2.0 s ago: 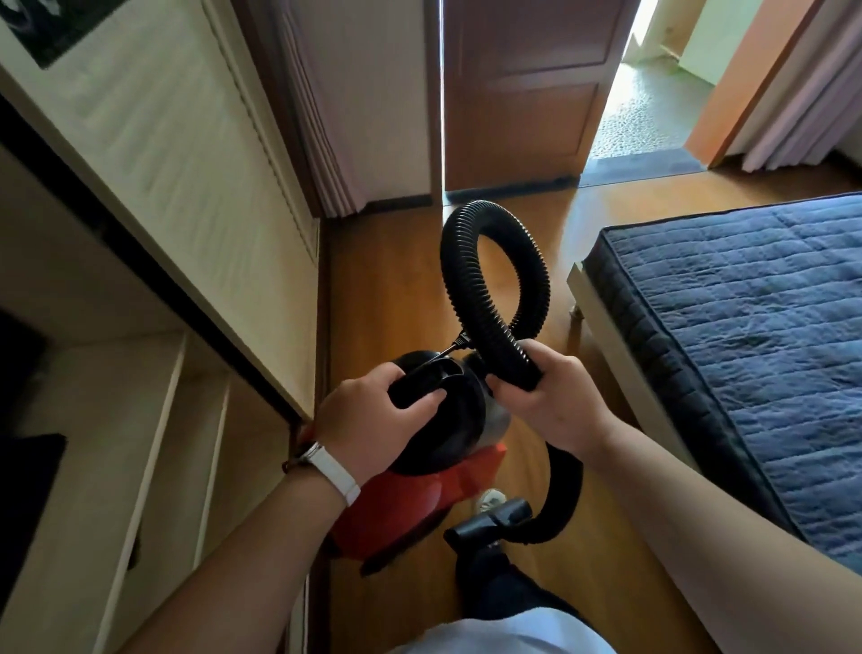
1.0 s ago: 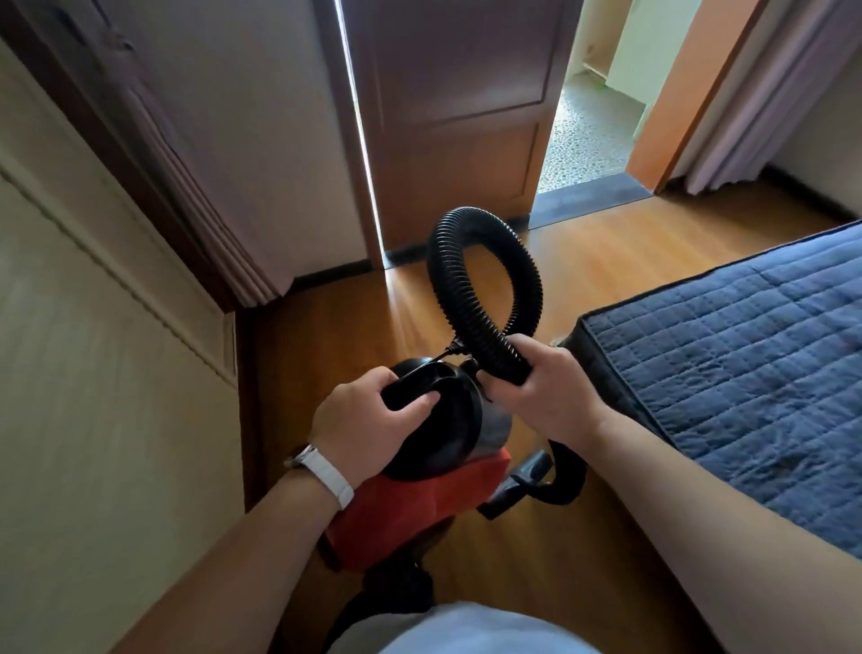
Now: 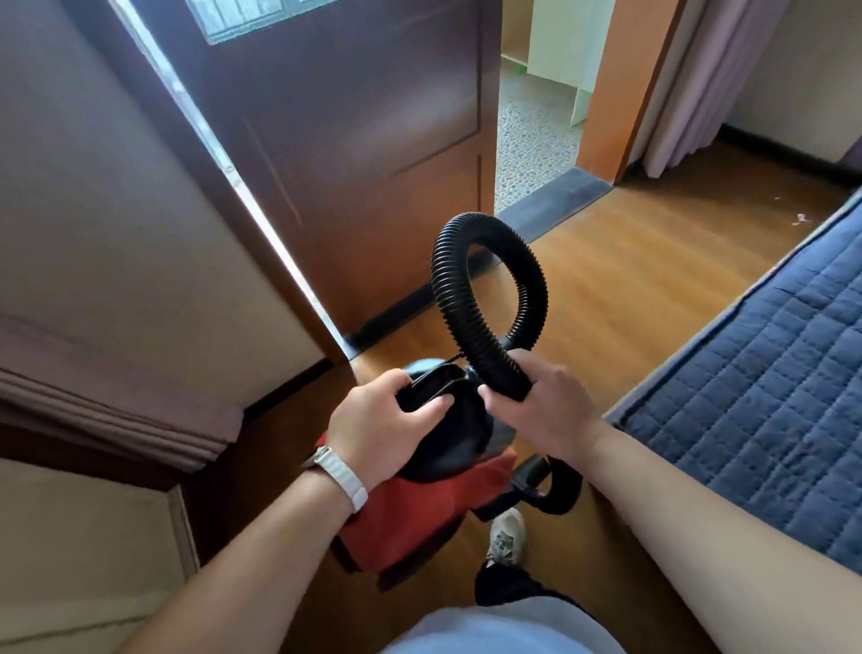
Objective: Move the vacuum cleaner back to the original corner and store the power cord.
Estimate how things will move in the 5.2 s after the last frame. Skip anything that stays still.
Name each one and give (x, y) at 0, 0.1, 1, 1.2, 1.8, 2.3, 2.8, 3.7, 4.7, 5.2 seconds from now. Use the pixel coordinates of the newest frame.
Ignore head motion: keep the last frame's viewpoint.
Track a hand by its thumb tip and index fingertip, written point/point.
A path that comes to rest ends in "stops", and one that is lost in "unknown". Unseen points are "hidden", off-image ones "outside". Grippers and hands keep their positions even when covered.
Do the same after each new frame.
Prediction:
red and black vacuum cleaner: (423, 483) (437, 427) (497, 175) (507, 135) (585, 93) (668, 27) outside outside outside outside
black ribbed vacuum hose: (471, 330) (486, 283) (562, 72) (578, 36) (659, 12) outside outside outside outside outside
black power cord: (447, 363) (462, 318) (544, 118) (560, 83) (633, 53) outside outside outside hidden hidden
left hand: (448, 391)/(419, 396) (460, 346)/(431, 353) (537, 130)/(520, 139) (552, 95)/(538, 102) (626, 60)/(606, 71) (703, 0)/(684, 3) outside outside outside outside
right hand: (484, 392)/(499, 391) (495, 350)/(509, 349) (562, 135)/(572, 138) (576, 104)/(585, 107) (646, 70)/(653, 75) (723, 10)/(730, 7) outside outside outside outside

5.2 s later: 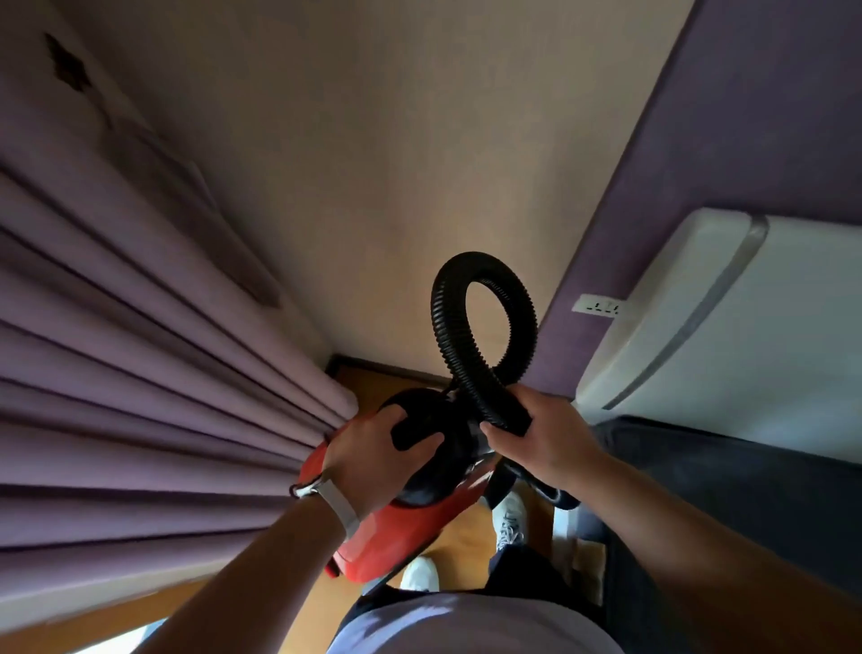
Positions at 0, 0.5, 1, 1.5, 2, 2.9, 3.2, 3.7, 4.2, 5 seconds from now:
red and black vacuum cleaner: (407, 502) (408, 469) (415, 458) (415, 469) (413, 481) (410, 479) (404, 486) (405, 487) (416, 500) (415, 503)
black ribbed vacuum hose: (466, 364) (433, 358) (413, 393) (422, 406) (414, 432) (461, 474) stops
black power cord: hidden hidden (358, 449) (361, 451) (373, 477) (377, 476) (368, 485) (361, 497) (374, 511) (365, 528)
left hand: (436, 429)/(406, 428) (427, 418)/(411, 413) (421, 433)/(410, 422) (420, 446)/(411, 434) (420, 460)/(412, 455) (394, 473)/(399, 480) (376, 496)/(380, 504) (364, 511)/(369, 513) (369, 519)/(366, 513) (367, 529)/(368, 516)
right hand: (482, 427)/(492, 412) (465, 415)/(470, 400) (448, 436)/(455, 423) (445, 435)/(451, 428) (429, 454)/(437, 443) (419, 467)/(412, 457) (403, 484)/(388, 476) (410, 492)/(411, 477) (419, 492)/(426, 478) (421, 495)/(430, 482)

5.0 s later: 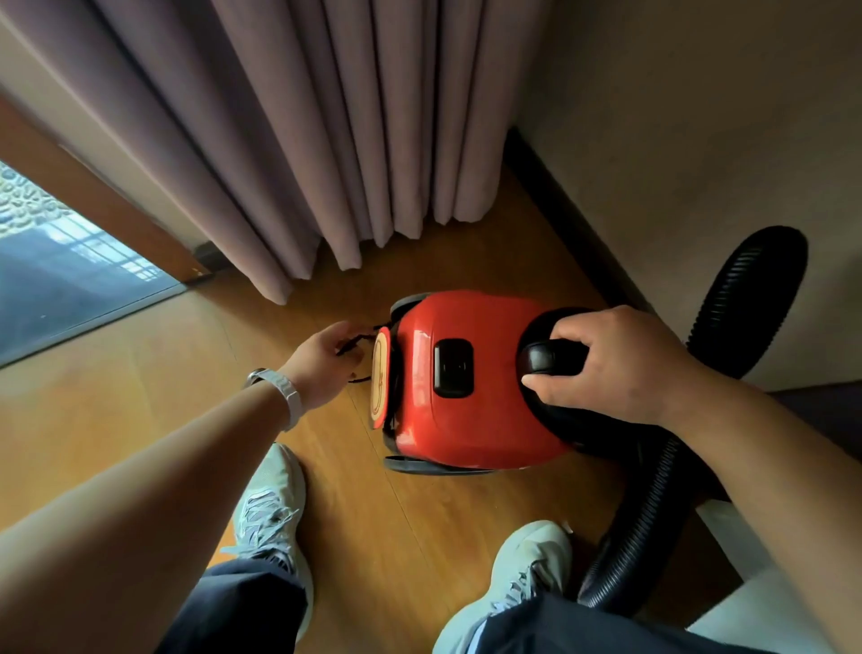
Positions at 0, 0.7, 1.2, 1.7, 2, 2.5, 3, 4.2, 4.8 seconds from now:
red and black vacuum cleaner: (496, 382) (493, 364) (503, 351) (508, 357) (500, 370) (496, 385) (499, 357) (497, 382) (513, 350)
black power cord: (357, 342) (300, 329) (344, 451) (299, 425) (322, 405) (317, 385) (344, 404) (377, 354) (315, 324)
left hand: (359, 347)/(377, 331) (348, 392)/(358, 400) (359, 393)/(346, 409) (405, 367)/(394, 366) (396, 375)/(376, 351) (391, 325)/(366, 329) (374, 334)/(375, 353) (395, 315)/(376, 310) (363, 346)/(369, 348)
right hand: (524, 380)/(566, 377) (523, 353)/(549, 355) (540, 339)/(585, 346) (535, 349)/(575, 351) (533, 365)/(577, 363) (533, 379)/(573, 374) (540, 344)/(579, 354) (535, 378)/(576, 375) (554, 339)/(598, 352)

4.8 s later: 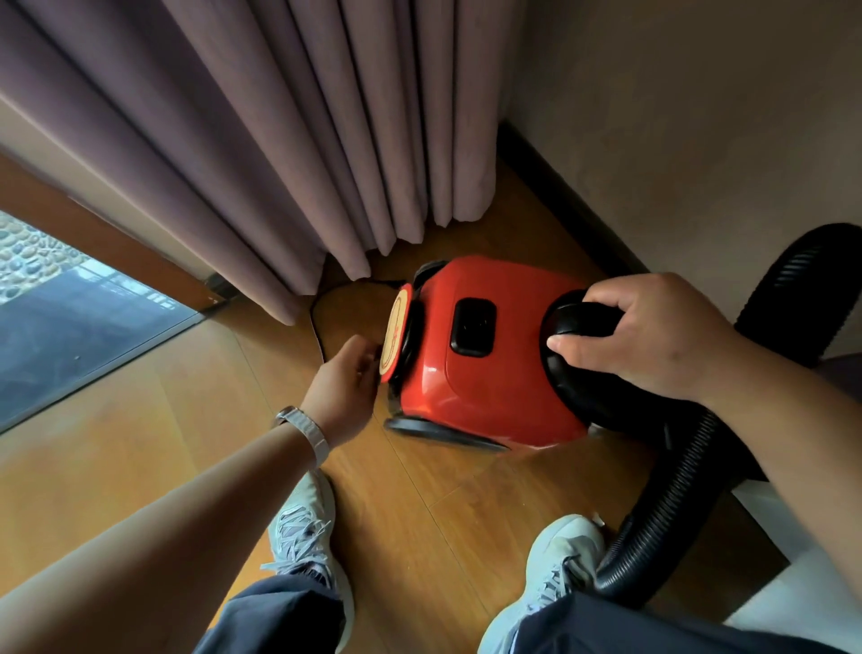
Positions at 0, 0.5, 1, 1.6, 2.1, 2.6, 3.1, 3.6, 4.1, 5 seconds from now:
red and black vacuum cleaner: (515, 355) (519, 352) (513, 357) (512, 365) (508, 388) (512, 359) (530, 347) (522, 364) (507, 387) (563, 353)
black power cord: (323, 344) (338, 348) (375, 337) (319, 446) (342, 404) (339, 454) (391, 406) (413, 373) (400, 385) (449, 407)
left hand: (372, 360)/(378, 362) (387, 392)/(394, 397) (383, 394)/(375, 397) (426, 366)/(406, 354) (381, 341)/(387, 343) (386, 380)/(396, 372) (400, 420)/(415, 405) (433, 375)/(411, 350) (389, 340)/(397, 336) (445, 401)/(460, 382)
right hand: (554, 340)/(600, 349) (544, 331)/(604, 337) (535, 327)/(601, 329) (538, 364)/(588, 357) (546, 383)/(588, 373) (546, 343)/(583, 351) (550, 322)/(593, 330) (546, 360)/(590, 357) (538, 382)/(576, 374) (584, 355)/(617, 354)

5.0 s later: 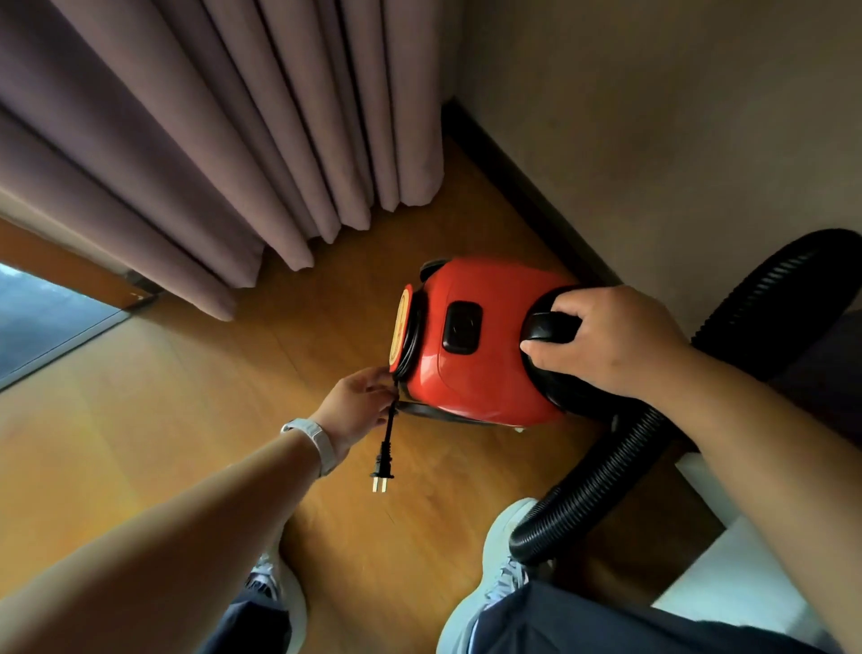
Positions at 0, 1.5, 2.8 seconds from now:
red and black vacuum cleaner: (501, 342) (490, 381) (506, 350)
black power cord: (393, 402) (413, 423) (431, 343)
left hand: (389, 396)/(405, 376) (418, 421)/(426, 420) (411, 380)/(415, 366)
right hand: (521, 344)/(555, 342) (497, 384)/(520, 381) (507, 361)/(518, 334)

